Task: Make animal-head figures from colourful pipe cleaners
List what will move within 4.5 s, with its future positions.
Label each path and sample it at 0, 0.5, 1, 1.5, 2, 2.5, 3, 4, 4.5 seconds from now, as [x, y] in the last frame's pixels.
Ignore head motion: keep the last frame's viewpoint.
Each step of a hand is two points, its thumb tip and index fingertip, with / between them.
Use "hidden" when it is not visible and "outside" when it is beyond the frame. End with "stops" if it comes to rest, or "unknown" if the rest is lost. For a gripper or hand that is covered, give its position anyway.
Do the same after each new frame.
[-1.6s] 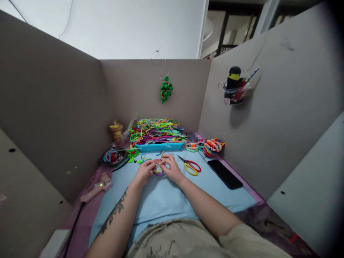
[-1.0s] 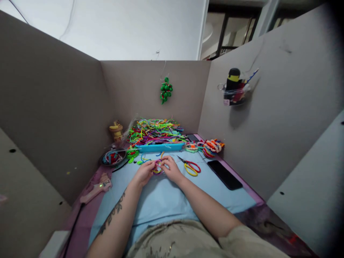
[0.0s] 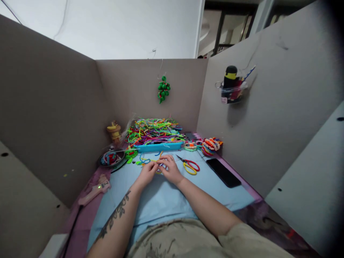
right hand: [160, 166]/[157, 163] [159, 167]/[156, 164] [158, 167]/[157, 166] [158, 167]/[157, 166] [159, 167]/[158, 167] [160, 166]/[160, 170] [160, 163]/[159, 164] [165, 160]/[164, 155] [160, 166]/[160, 167]

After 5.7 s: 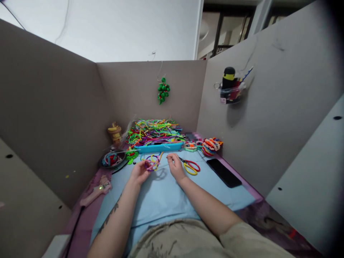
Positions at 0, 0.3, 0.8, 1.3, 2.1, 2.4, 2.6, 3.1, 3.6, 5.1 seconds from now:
purple, pink and yellow pipe-cleaner ball frame: [153, 163] [155, 167] [160, 168] [161, 168] [160, 168] [159, 168] [159, 169] [155, 164] [158, 170] [155, 170]
left hand: [148, 162]/[148, 162] [151, 163]/[151, 166] [159, 166]/[158, 171] [159, 166]/[159, 171] [160, 167]/[158, 172] [159, 168]/[159, 171] [159, 168]/[158, 169] [151, 161]/[150, 163] [155, 164]/[157, 163] [155, 163]/[153, 167]
right hand: [170, 158]/[167, 158] [167, 161]/[164, 161] [161, 167]/[159, 166] [160, 168]/[158, 167] [159, 169]/[160, 169] [161, 168]/[160, 169] [161, 168]/[160, 170] [165, 159]/[163, 155] [163, 164]/[161, 163] [162, 164]/[160, 161]

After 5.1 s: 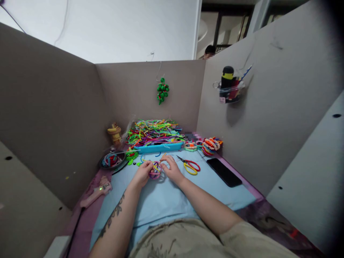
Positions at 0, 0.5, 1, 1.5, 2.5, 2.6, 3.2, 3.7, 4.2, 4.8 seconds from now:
left hand: [155, 163]/[153, 167] [158, 164]/[156, 159] [158, 164]/[154, 164] [159, 164]/[156, 163] [158, 167]/[155, 164] [158, 167]/[155, 165] [157, 167]/[154, 166] stops
right hand: [162, 165]/[160, 162] [159, 168]/[159, 169] [159, 169]/[158, 171] [159, 168]/[157, 165] [160, 167]/[156, 164] [160, 167]/[156, 164] [159, 169]/[156, 165] [159, 167]/[158, 167] stops

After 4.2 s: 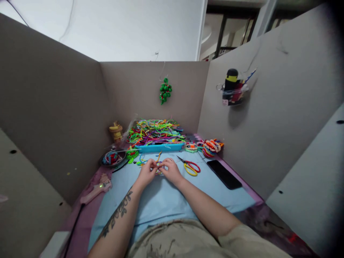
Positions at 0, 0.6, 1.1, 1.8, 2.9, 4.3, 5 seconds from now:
purple, pink and yellow pipe-cleaner ball frame: [160, 169] [160, 168] [160, 168] [159, 168] [154, 164] [154, 167] [163, 174]
left hand: [158, 168]/[156, 167] [158, 169]/[156, 167] [157, 167]/[158, 166] [153, 159]/[154, 158] [148, 163]/[147, 161] [147, 164]/[147, 162] [159, 169]/[161, 167]
right hand: [160, 168]/[158, 167] [160, 168]/[159, 168] [161, 167]/[158, 165] [164, 163]/[162, 160] [163, 163]/[164, 158] [165, 162]/[162, 159] [160, 167]/[161, 166]

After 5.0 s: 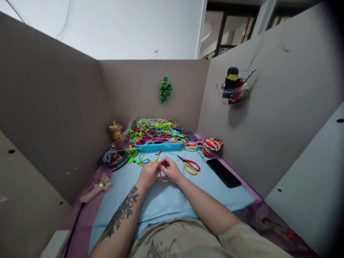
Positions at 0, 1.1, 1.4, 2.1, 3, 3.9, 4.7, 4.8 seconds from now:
left hand: [159, 168]/[161, 166] [158, 164]/[155, 157] [160, 164]/[155, 157] [158, 164]/[152, 157] stops

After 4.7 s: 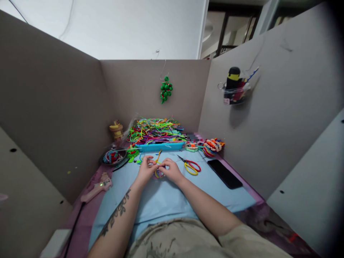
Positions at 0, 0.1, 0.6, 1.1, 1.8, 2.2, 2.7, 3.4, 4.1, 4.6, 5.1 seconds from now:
purple, pink and yellow pipe-cleaner ball frame: [160, 171] [159, 171] [160, 167] [160, 173] [159, 176] [160, 175] [160, 177] [159, 175] [160, 170] [157, 173] [152, 162]
left hand: [159, 165]/[153, 159] [158, 164]/[152, 158] [157, 163]/[156, 167] [160, 166]/[158, 170] [159, 165]/[156, 165] [159, 165]/[158, 168] [162, 168]/[159, 171] [159, 165]/[157, 169] [158, 164]/[156, 167] [161, 167]/[157, 169] [149, 157]/[148, 162]
right hand: [160, 168]/[159, 168] [160, 167]/[160, 169] [165, 159]/[161, 160] [163, 162]/[163, 166] [162, 162]/[160, 169] [160, 167]/[161, 168] [160, 167]/[162, 170] [161, 164]/[162, 168] [163, 161]/[162, 161] [160, 166]/[161, 166] [165, 160]/[165, 160]

